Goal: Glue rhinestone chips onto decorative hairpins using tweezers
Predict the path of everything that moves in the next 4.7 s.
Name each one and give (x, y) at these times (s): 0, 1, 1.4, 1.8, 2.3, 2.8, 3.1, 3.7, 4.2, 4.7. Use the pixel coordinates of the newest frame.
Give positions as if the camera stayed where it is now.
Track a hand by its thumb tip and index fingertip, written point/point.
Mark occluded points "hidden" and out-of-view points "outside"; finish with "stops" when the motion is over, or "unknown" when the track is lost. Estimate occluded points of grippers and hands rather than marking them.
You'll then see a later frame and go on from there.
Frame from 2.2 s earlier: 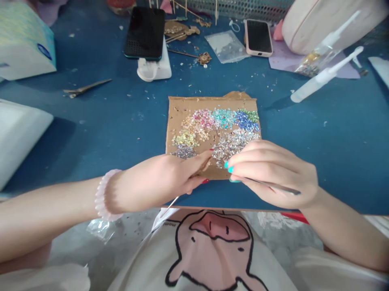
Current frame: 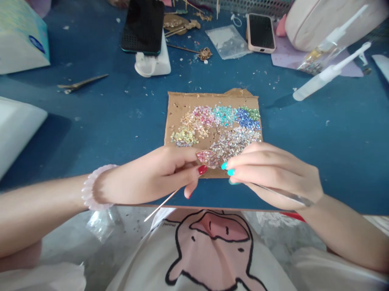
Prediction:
metal tweezers: (269, 189) (247, 177) (243, 164) (245, 160) (240, 157) stops
pink rhinestone fan hairpin: (205, 158) (197, 143) (198, 144) (198, 143) (200, 148) stops
left hand: (197, 173)/(192, 191) (191, 155)/(183, 173) (190, 156)/(183, 174) (191, 156)/(183, 175) (191, 159)/(186, 176) (191, 158)/(186, 176) (191, 159)/(191, 175) (191, 160)/(192, 175) (191, 161)/(187, 176) (190, 161)/(187, 178)
right hand: (239, 176)/(234, 181) (232, 170)/(226, 178) (226, 166)/(224, 169) (227, 161)/(225, 164) (228, 160)/(225, 162) (228, 160)/(225, 164) stops

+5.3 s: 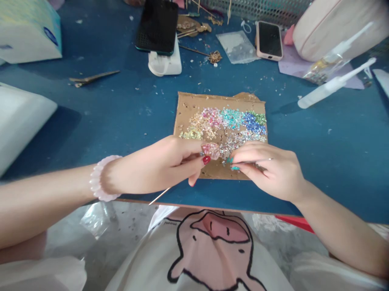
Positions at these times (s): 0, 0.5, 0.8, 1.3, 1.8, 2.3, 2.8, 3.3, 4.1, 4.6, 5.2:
metal tweezers: (250, 161) (249, 165) (248, 164) (248, 163) (247, 162) (246, 163) (249, 164) (294, 199) (290, 199) stops
pink rhinestone fan hairpin: (210, 151) (210, 152) (210, 153) (210, 153) (211, 154) (211, 154) (209, 152) (216, 178) (216, 179) (217, 176) (217, 176)
left hand: (199, 161)/(197, 177) (201, 162)/(204, 176) (200, 164)/(199, 179) (200, 163)/(194, 179) (200, 165)/(195, 180) (200, 164)/(195, 179) (201, 165)/(195, 180) (213, 188)/(212, 202) (214, 185)/(213, 200) (215, 183)/(218, 196) (214, 183)/(213, 196)
right hand: (236, 163)/(234, 166) (234, 165)/(234, 168) (233, 164)/(233, 167) (233, 164)/(232, 167) (233, 165)/(232, 166) (234, 165)/(232, 167) (237, 165)/(237, 169) (254, 184)/(248, 191) (251, 186)/(246, 192) stops

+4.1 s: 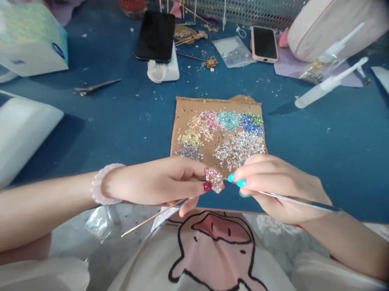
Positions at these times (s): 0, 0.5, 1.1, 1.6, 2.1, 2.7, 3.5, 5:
metal tweezers: (283, 197) (282, 198) (281, 199) (286, 205) (284, 207) (308, 167) hidden (300, 158)
pink rhinestone fan hairpin: (213, 179) (213, 176) (214, 176) (213, 175) (213, 175) (215, 159) outside outside
left hand: (211, 186)/(210, 200) (212, 183)/(215, 196) (211, 184)/(210, 197) (208, 186)/(215, 197) (209, 184)/(209, 196) (211, 157)/(207, 170) outside outside
right hand: (246, 186)/(241, 191) (247, 186)/(243, 192) (248, 187)/(243, 193) (247, 190)/(246, 199) (244, 189)/(242, 198) (266, 166)/(272, 166) (241, 207)/(234, 204) (292, 162)/(281, 163)

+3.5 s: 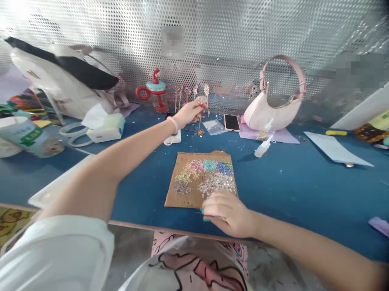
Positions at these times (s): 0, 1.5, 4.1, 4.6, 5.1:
metal tweezers: hidden (247, 187) (245, 193) stops
pink rhinestone fan hairpin: (202, 104) (201, 92) stops
left hand: (202, 107)/(207, 109) (199, 97)/(203, 100) (192, 119)/(192, 115) (187, 126)/(186, 122) (186, 126)/(190, 121)
right hand: (208, 217)/(204, 215) (241, 189)/(237, 191) (239, 195)/(235, 194) stops

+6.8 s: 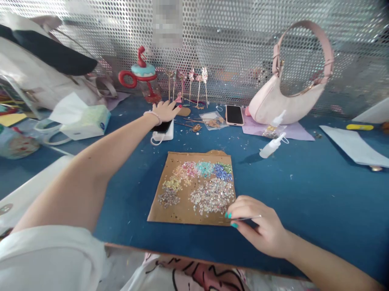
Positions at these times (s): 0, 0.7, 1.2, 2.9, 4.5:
black phone with white power bank: (163, 127) (161, 121) (151, 115) stops
left hand: (177, 117)/(176, 109) (173, 123)/(169, 102) (162, 115)/(162, 110) (222, 125)/(225, 117) (195, 126)/(197, 120)
right hand: (236, 220)/(231, 222) (237, 224)/(231, 226) (236, 223)/(230, 223) (214, 122)/(215, 114) unknown

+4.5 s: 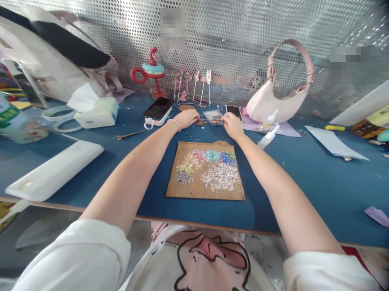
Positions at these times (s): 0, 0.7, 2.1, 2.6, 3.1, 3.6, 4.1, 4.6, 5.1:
metal tweezers: hidden hidden hidden (227, 114) (232, 124) (238, 138) (259, 182) (242, 197) (243, 195)
bunch of gold hairpins: (213, 121) (214, 122) (212, 121) (193, 121) stops
plain gold hairpin: hidden hidden hidden (220, 121) (221, 119) (223, 117) (218, 189) (214, 188) (215, 186)

